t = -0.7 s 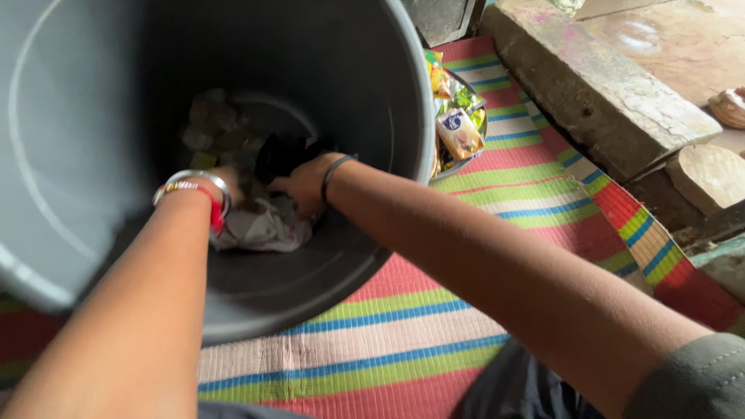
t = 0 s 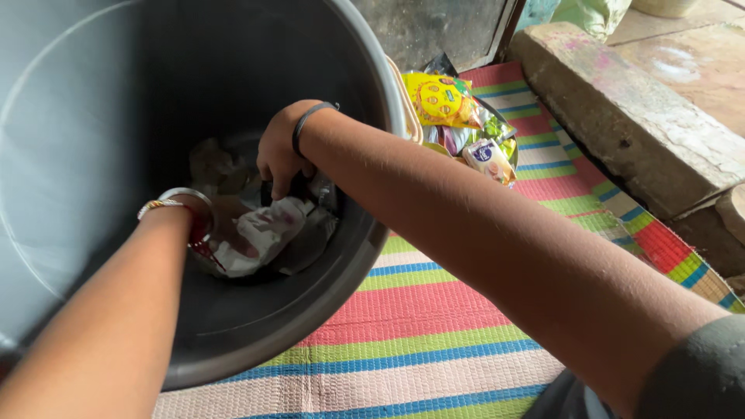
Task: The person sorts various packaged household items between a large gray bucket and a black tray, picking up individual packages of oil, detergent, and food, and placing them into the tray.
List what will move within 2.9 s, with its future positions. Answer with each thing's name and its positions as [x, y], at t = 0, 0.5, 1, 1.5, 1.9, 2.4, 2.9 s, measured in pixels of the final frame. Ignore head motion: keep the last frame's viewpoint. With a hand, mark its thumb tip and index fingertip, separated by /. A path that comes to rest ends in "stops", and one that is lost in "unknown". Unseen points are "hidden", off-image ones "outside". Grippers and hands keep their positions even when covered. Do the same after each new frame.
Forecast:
crumpled white plastic packet: [261, 236] [212, 128] [163, 64] outside [346, 4] [381, 36] [315, 62]
left hand: [250, 261]/[255, 227] [221, 154]/[216, 136] [154, 68]/[161, 51] outside [316, 8]/[310, 2] outside/[315, 2] [255, 66]/[233, 34]
right hand: [280, 200]/[285, 186] [248, 143]/[243, 95] [169, 44]/[195, 48] outside outside/[351, 13] [404, 26]/[386, 46] [339, 54]/[326, 70]

